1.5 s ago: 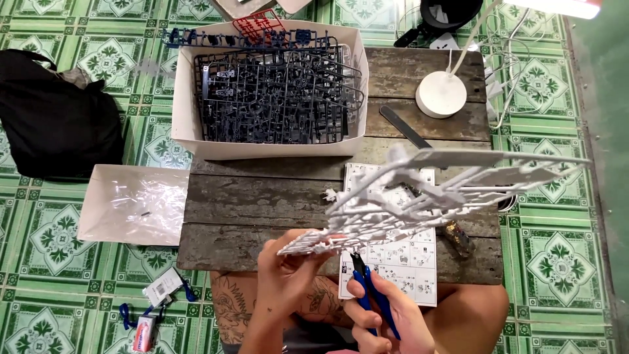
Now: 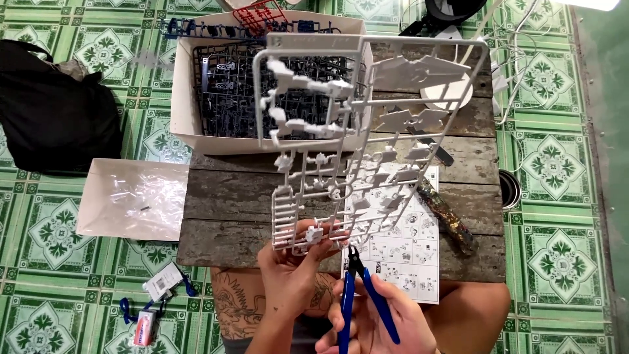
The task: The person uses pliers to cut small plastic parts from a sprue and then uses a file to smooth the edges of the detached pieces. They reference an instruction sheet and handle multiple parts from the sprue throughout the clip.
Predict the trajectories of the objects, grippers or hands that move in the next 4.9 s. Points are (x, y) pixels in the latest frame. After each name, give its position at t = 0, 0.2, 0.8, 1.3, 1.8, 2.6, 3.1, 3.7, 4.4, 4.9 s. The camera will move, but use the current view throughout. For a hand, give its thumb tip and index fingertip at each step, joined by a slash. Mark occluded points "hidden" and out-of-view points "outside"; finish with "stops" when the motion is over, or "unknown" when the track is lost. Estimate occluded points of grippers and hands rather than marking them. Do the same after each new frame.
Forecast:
white plastic sprue: (362, 148) (364, 146) (362, 134) (290, 123) (292, 131) (294, 139) (296, 150) (323, 137) (304, 129) (327, 139)
blue-handled cutting pliers: (361, 288) (364, 292) (405, 261) (379, 279) (353, 284) (358, 286) (360, 285) (368, 278) (354, 285) (358, 280)
left hand: (326, 242)/(320, 225) (332, 243)/(315, 218) (317, 209)/(302, 187) (305, 222)/(282, 196) (320, 236)/(298, 216) (321, 241)/(302, 226) (317, 242)/(300, 229) (327, 232)/(313, 217) (326, 232)/(308, 214) (330, 239)/(315, 226)
right hand: (370, 277)/(334, 292) (377, 290)/(339, 296) (408, 265)/(385, 258) (385, 291)/(351, 275) (364, 282)/(326, 283) (370, 276)/(332, 288) (368, 276)/(345, 293) (375, 269)/(356, 281) (365, 274)/(328, 280) (365, 270)/(338, 280)

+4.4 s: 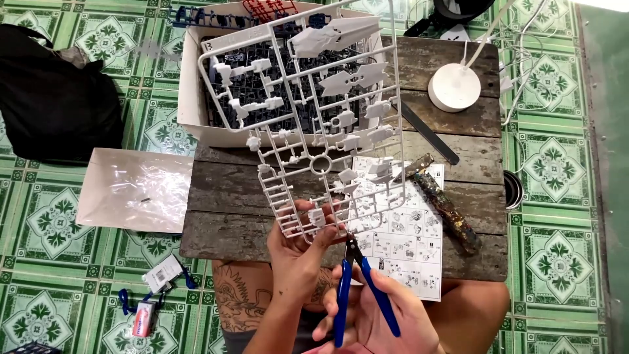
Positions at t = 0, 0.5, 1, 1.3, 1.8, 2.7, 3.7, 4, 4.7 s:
white plastic sprue: (313, 123) (336, 134) (366, 138) (410, 142) (433, 184) (442, 189) (431, 172) (345, 111) (267, 73)
blue-handled cutting pliers: (359, 281) (362, 276) (367, 270) (371, 275) (382, 243) (379, 231) (423, 281) (424, 270) (409, 249)
left hand: (332, 228)/(314, 209) (335, 235)/(321, 221) (340, 229)/(331, 214) (342, 223)/(327, 199) (362, 206)/(368, 182) (365, 199)/(373, 178) (350, 213)/(352, 192) (275, 169)/(276, 150) (289, 178)/(304, 151)
right hand: (369, 270)/(332, 276) (370, 267)/(342, 276) (374, 261)/(352, 272) (376, 291)/(365, 271) (381, 249)/(378, 266) (377, 236)/(377, 243) (417, 291)/(409, 294) (412, 276)/(407, 276) (401, 250)/(407, 232)

